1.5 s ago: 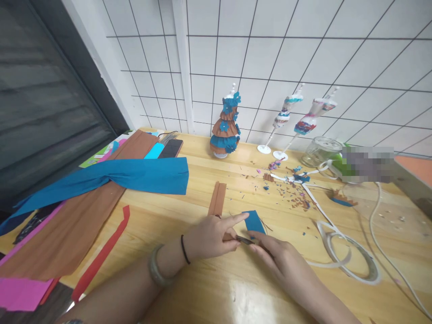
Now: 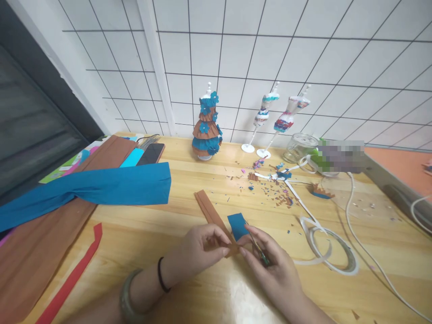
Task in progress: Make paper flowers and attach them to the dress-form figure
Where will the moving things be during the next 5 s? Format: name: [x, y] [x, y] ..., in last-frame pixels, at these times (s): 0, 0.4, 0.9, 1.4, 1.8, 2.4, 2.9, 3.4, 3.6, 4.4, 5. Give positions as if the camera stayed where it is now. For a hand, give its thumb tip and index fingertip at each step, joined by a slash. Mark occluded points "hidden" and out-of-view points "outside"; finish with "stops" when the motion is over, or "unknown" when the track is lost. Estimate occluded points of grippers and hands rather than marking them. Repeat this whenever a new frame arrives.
brown crepe paper strip: [215, 219] [217, 226] [217, 225] [219, 228] [227, 219] [223, 203] [226, 202] [228, 208] [229, 207] [229, 210] [228, 206]
small green thread snips: [259, 250] [254, 250] [253, 250] [255, 245] [266, 242] [234, 242] stops
left hand: [228, 251]/[230, 247] [228, 248]/[228, 248] [231, 252]/[235, 254] [223, 239]/[222, 245] [222, 234]/[220, 234] [218, 227]/[219, 224] [225, 236]/[220, 228] [227, 241]/[224, 230] [227, 243]/[225, 231] [229, 243]/[228, 233] [227, 240]/[227, 236]
right hand: [244, 250]/[243, 229] [241, 249]/[239, 228] [238, 249]/[235, 230] [243, 244]/[241, 229] [252, 241]/[252, 224] [241, 250]/[233, 242] [238, 253]/[230, 239] [238, 253]/[230, 242] [238, 253]/[230, 242] [239, 252]/[230, 244] [240, 250]/[230, 243]

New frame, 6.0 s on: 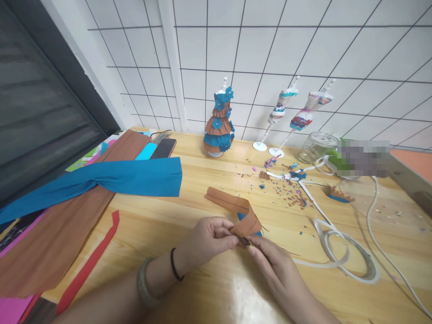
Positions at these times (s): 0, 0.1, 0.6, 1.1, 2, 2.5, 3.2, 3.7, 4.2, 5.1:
brown crepe paper strip: [241, 205] [240, 208] [240, 208] [240, 207] [246, 219] [243, 215] [243, 207] [295, 185] stops
small green thread snips: [245, 241] [245, 241] [245, 241] [245, 240] [287, 210] stops
small blue crepe paper piece: [255, 231] [255, 231] [255, 231] [255, 231] [255, 231] [255, 231] [255, 231] [255, 231] [258, 226] [273, 226]
small folded brown paper piece: hidden hidden hidden hidden [235, 235] [225, 218] [217, 207] [220, 210] [208, 208] [202, 201]
left hand: [242, 241]/[246, 238] [243, 242]/[246, 239] [243, 242]/[247, 238] [242, 244]/[246, 241] [237, 236]/[235, 234] [223, 214]/[220, 213] [216, 204]/[214, 205] [219, 206]/[216, 205] [209, 201]/[209, 191] [239, 247]/[239, 222]
right hand: [250, 248]/[240, 243] [249, 248]/[240, 244] [249, 248]/[239, 245] [249, 248]/[239, 248] [289, 216]/[290, 206] [264, 231]/[256, 223] [275, 231]/[267, 217] [311, 197]/[305, 189] [250, 244]/[244, 233] [263, 243]/[256, 230]

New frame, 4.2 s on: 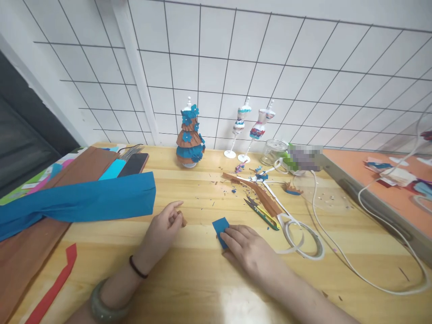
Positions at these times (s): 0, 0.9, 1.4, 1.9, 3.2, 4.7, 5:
small blue crepe paper piece: [222, 230] [229, 233] [221, 234] [224, 240] [217, 254] [215, 259] [215, 261]
left hand: [184, 214]/[184, 203] [214, 255]/[214, 230] [218, 246]/[216, 245] [216, 244]/[212, 254] [224, 250]/[220, 253] [217, 248]/[215, 247] [216, 250]/[216, 249]
right hand: [226, 250]/[220, 240] [235, 246]/[228, 235] [228, 243]/[224, 230] [228, 242]/[224, 248] [226, 249]/[224, 244] [228, 247]/[226, 251] [229, 249]/[227, 253]

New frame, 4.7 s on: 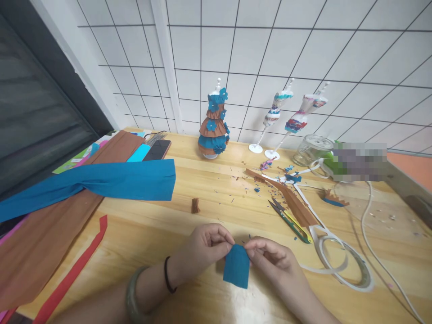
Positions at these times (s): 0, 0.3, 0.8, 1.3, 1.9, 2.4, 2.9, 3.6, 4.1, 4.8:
small blue crepe paper piece: [237, 266] [237, 269] [238, 270] [236, 272] [232, 262] [234, 267] [231, 266] [233, 261] [233, 261] [234, 258]
left hand: [235, 248]/[233, 247] [234, 250]/[233, 249] [233, 252]/[234, 250] [235, 249]/[232, 253] [234, 249]/[228, 243] [236, 254]/[235, 244] [234, 250]/[234, 239] [231, 239]/[232, 234] [230, 238]/[230, 236] [232, 252]/[235, 250]

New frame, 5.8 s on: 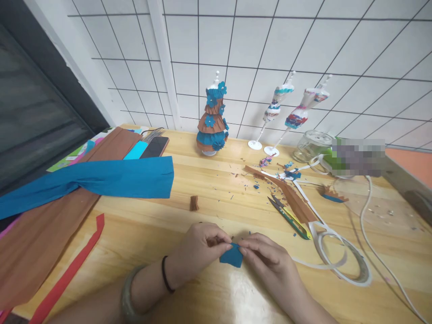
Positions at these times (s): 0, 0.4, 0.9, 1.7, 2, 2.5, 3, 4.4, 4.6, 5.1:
right hand: [244, 250]/[235, 250] [243, 250]/[238, 255] [241, 248]/[239, 254] [246, 249]/[241, 252] [247, 249]/[243, 254] [247, 253]/[239, 253] [247, 261]/[243, 255] [243, 251]/[239, 248] stops

